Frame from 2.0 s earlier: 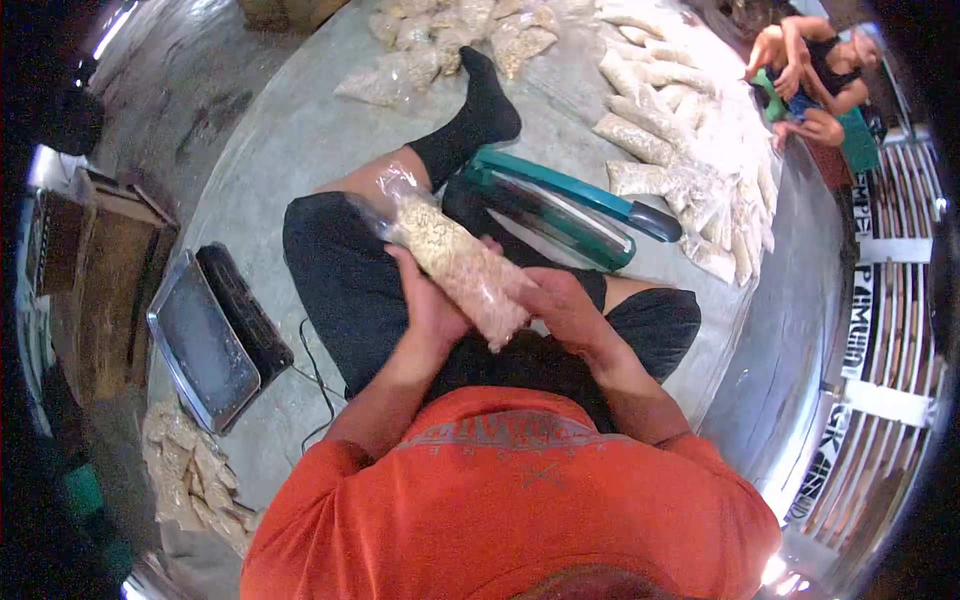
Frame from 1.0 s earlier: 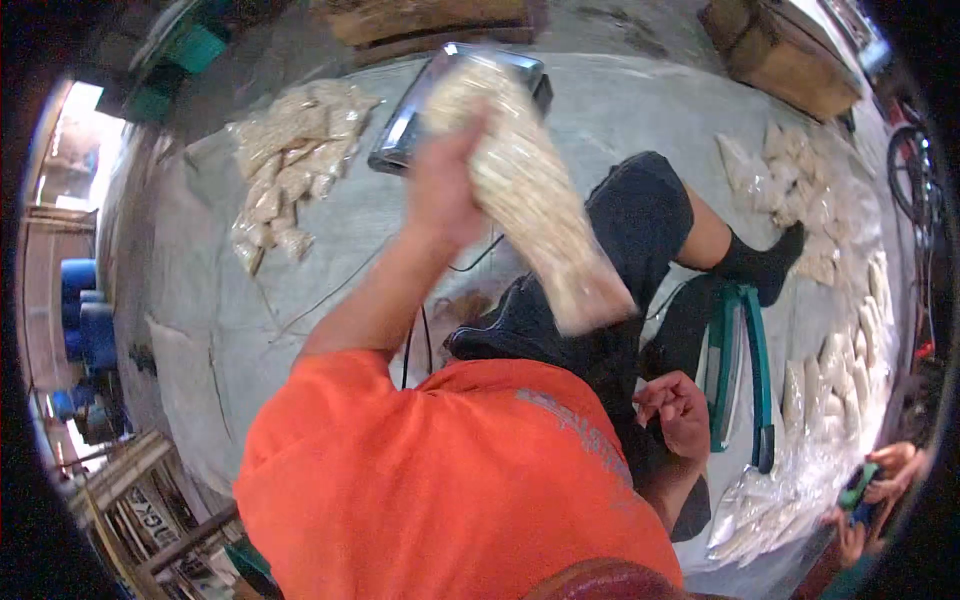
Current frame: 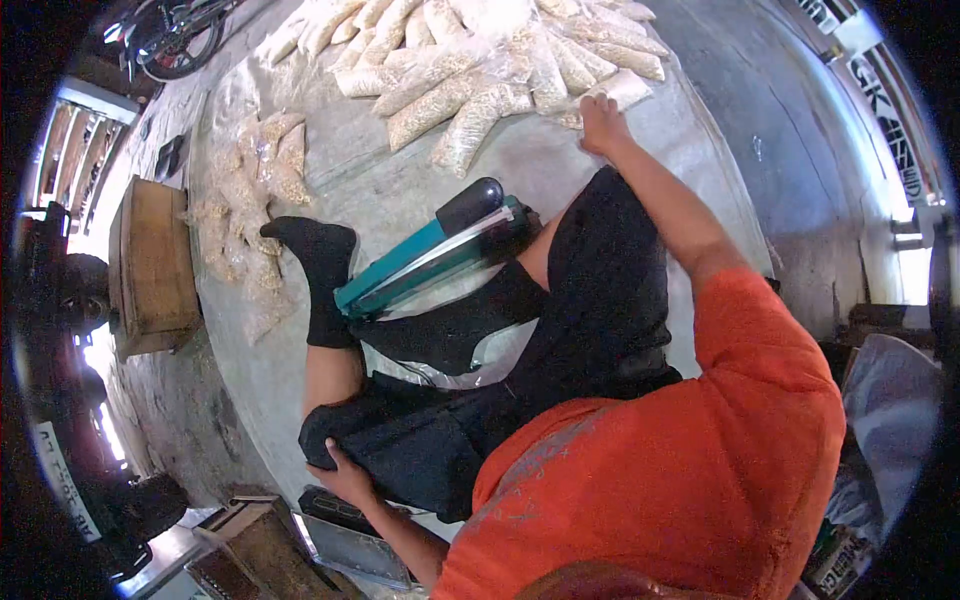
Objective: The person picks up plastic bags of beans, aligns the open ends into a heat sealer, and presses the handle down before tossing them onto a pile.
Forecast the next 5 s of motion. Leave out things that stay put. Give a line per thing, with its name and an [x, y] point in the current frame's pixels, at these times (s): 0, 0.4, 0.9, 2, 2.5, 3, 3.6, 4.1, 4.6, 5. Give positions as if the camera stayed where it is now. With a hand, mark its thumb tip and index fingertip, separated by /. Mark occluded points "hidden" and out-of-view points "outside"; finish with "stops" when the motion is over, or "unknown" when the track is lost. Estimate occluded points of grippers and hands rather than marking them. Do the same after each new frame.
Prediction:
clear plastic bag of beans: [612, 96] [602, 85] [466, 377] [452, 451] [452, 398] [477, 368] [472, 359] [463, 354] [472, 336] [473, 336]
left hand: [327, 438]/[306, 460] [339, 414]/[307, 424] [526, 368]/[483, 325] [496, 401]/[501, 389] [455, 354]/[455, 346] [442, 340]/[438, 333] [425, 311]/[429, 311] [426, 306]/[437, 304] [422, 282]/[429, 282] [421, 272]/[429, 273]
right hand: [581, 133]/[587, 108] [612, 81]/[617, 79] [522, 304]/[523, 284] [232, 220]/[174, 196] [492, 335]/[493, 322] [499, 297]/[503, 288] [490, 269]/[486, 272] [482, 259]/[476, 259] [461, 241]/[462, 245] [467, 241]/[469, 249]

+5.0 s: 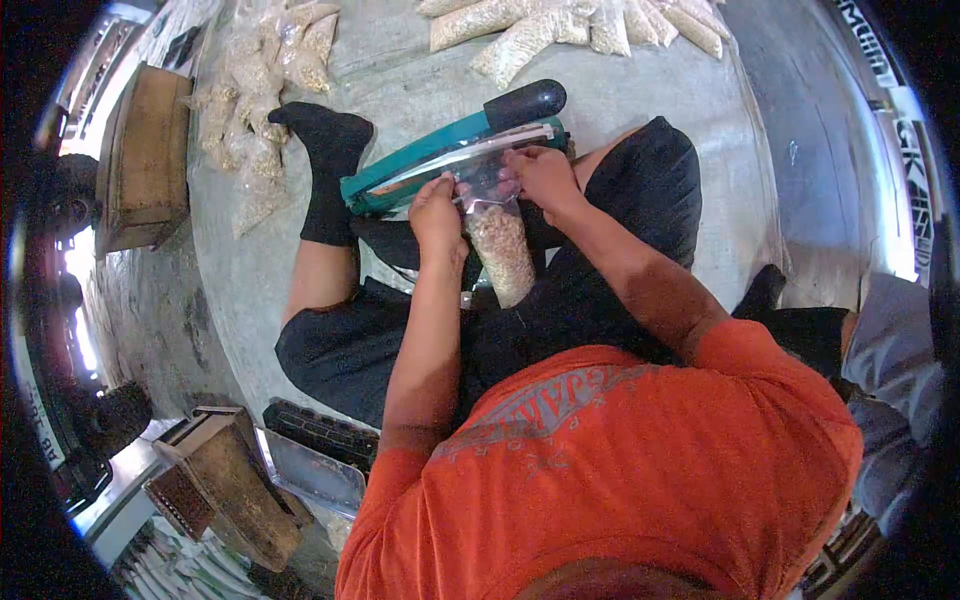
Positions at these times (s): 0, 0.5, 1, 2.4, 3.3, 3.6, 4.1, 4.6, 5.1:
right hand: [505, 146]/[503, 157] [507, 146]/[504, 155] [509, 144]/[505, 151] [542, 135]/[576, 100] [537, 133]/[539, 120] stops

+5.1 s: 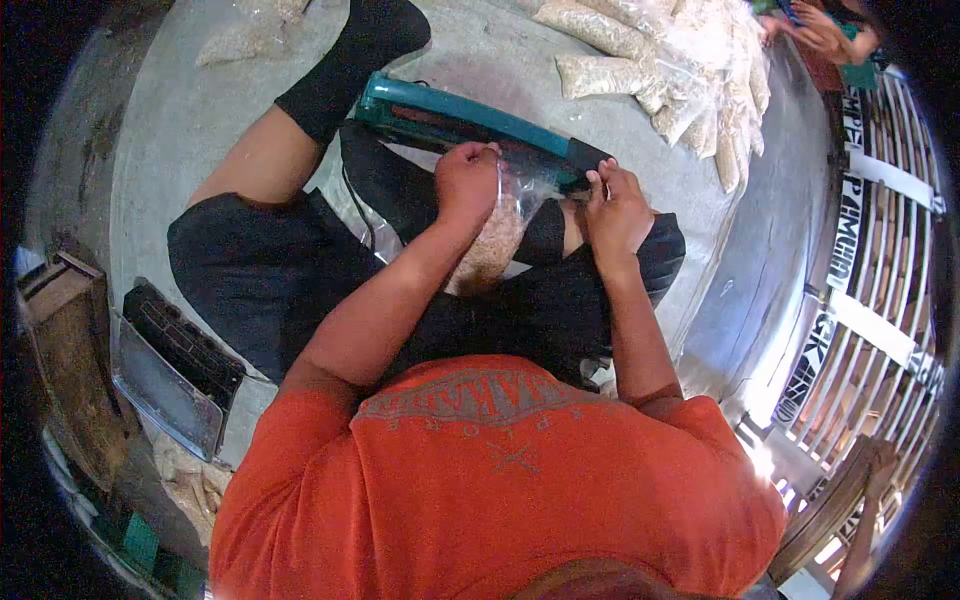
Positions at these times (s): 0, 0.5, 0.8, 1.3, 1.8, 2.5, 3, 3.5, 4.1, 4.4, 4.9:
clear plastic bag of beans: [492, 240] [493, 236] [490, 239] [489, 242] [491, 244] [371, 265] [406, 276] [194, 523] hidden hidden hidden
clear plastic bag of beans: hidden hidden hidden hidden hidden hidden hidden hidden [644, 17] [627, 9] [838, 145]
left hand: [496, 142]/[497, 154] [490, 140]/[495, 150] [496, 142]/[502, 151] [502, 144]/[510, 146] [498, 157]/[507, 160] [283, 267]/[362, 216] [337, 252]/[336, 228] [182, 555]/[173, 544] [224, 317]/[175, 317] [259, 268]/[187, 273] [335, 246]/[266, 216]
right hand: [595, 171]/[602, 162] [598, 176]/[610, 166] [593, 185]/[617, 166] [602, 187]/[642, 178] [578, 161]/[574, 164] [447, 337]/[441, 290] [506, 324]/[496, 293] [518, 289]/[507, 257] [680, 103]/[663, 97] [682, 33]/[666, 41] [846, 153]/[844, 147]

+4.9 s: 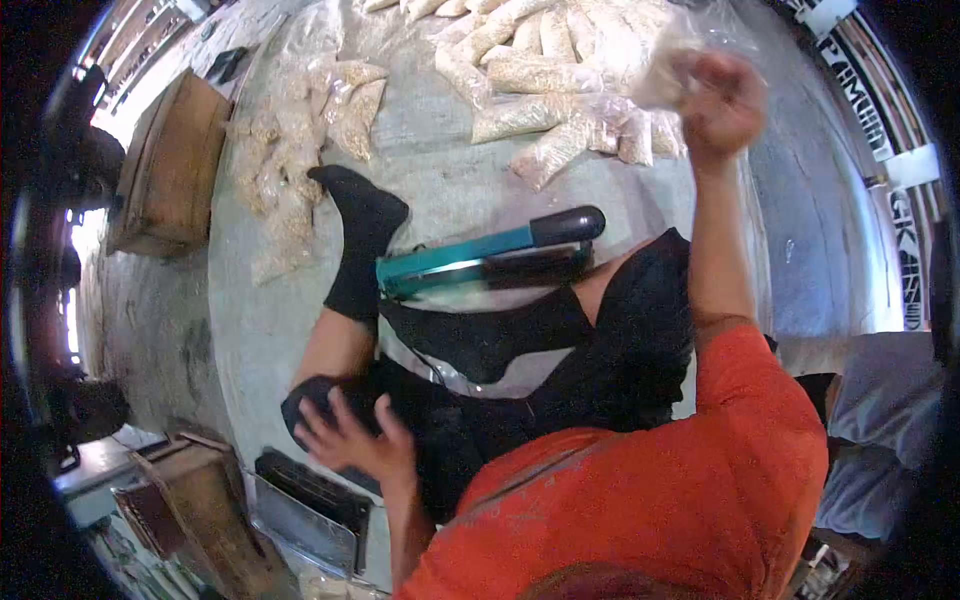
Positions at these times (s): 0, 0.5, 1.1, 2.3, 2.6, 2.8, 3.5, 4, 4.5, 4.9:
clear plastic bag of beans: [675, 72] [539, 386] [527, 408] [539, 382] [544, 378] [541, 381] [545, 376] [552, 377] [549, 371] [539, 351]
left hand: [383, 393]/[330, 386] [541, 393]/[522, 375] [494, 397]/[497, 385] [497, 362]/[500, 353] [502, 362]/[505, 354] [500, 357]/[500, 350] [495, 338]/[493, 341] [512, 345]/[507, 344] [501, 335]/[497, 330] [500, 307]/[505, 311]
right hand: [711, 59]/[706, 55] [542, 385]/[551, 372] [549, 377]/[548, 369] [556, 346]/[554, 342] [565, 339]/[565, 333] [570, 336]/[570, 328] [578, 324]/[575, 322] [577, 319]/[570, 318] [576, 311]/[561, 314] [558, 271]/[547, 274]

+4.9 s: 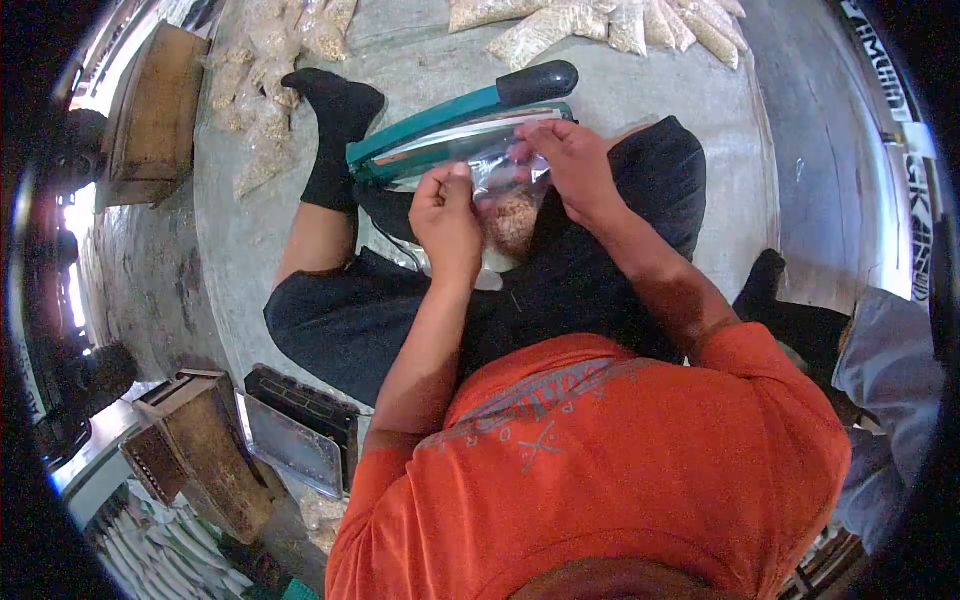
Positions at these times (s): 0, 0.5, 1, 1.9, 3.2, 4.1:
left hand: [462, 164]/[470, 171] [462, 140]/[469, 148] [454, 142]/[461, 148] [453, 142]/[458, 143] [459, 137]/[467, 144] [453, 142]/[463, 144]
right hand: [528, 126]/[518, 133] [527, 113]/[517, 128] [519, 130]/[516, 136] [518, 125]/[518, 130] [505, 120]/[516, 124] [517, 131]/[531, 109]

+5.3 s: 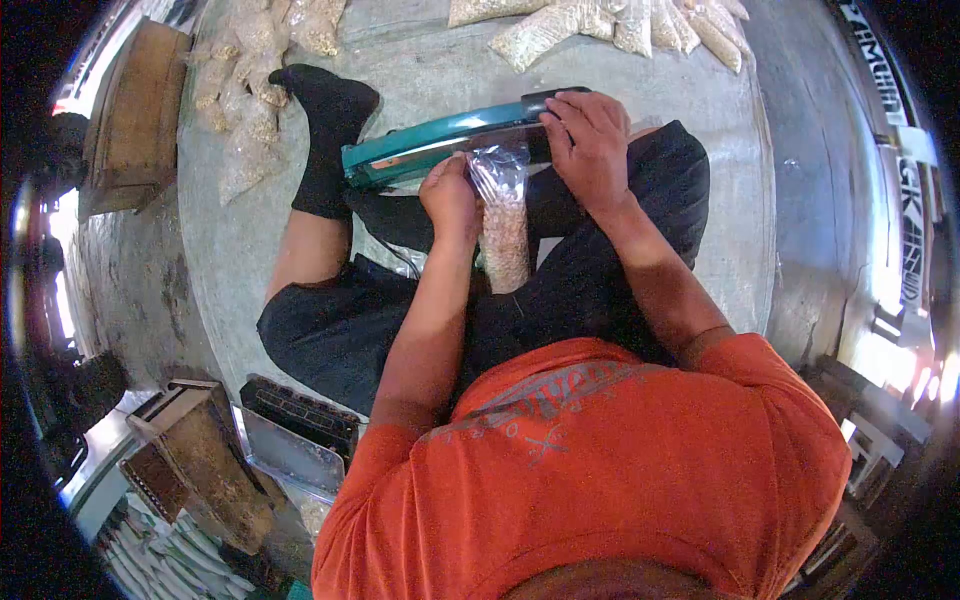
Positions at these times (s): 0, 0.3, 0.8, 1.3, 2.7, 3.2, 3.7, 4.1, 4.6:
clear plastic bag of beans: [504, 229] [504, 231] [501, 228] [495, 229] [496, 232] [496, 233] [498, 233] [497, 232] [515, 249]
teal heat sealer with black-tipped handle: [462, 138] [456, 144] [450, 141] [440, 142] [450, 142] [441, 139] [456, 130] stops
left hand: [458, 150]/[469, 149] [459, 152]/[468, 151] [454, 150]/[464, 154] [455, 154]/[469, 157] [454, 150]/[468, 156] [454, 154]/[467, 155] [456, 154]/[466, 152] [456, 155]/[468, 156] [483, 198]/[493, 196]
right hand: [552, 114]/[556, 99] [543, 121]/[546, 111] [542, 118]/[545, 111] [535, 120]/[537, 110] [536, 120]/[538, 111] [526, 132]/[534, 110] [517, 159]/[548, 111] [506, 126]/[516, 118] [550, 176]/[551, 164]

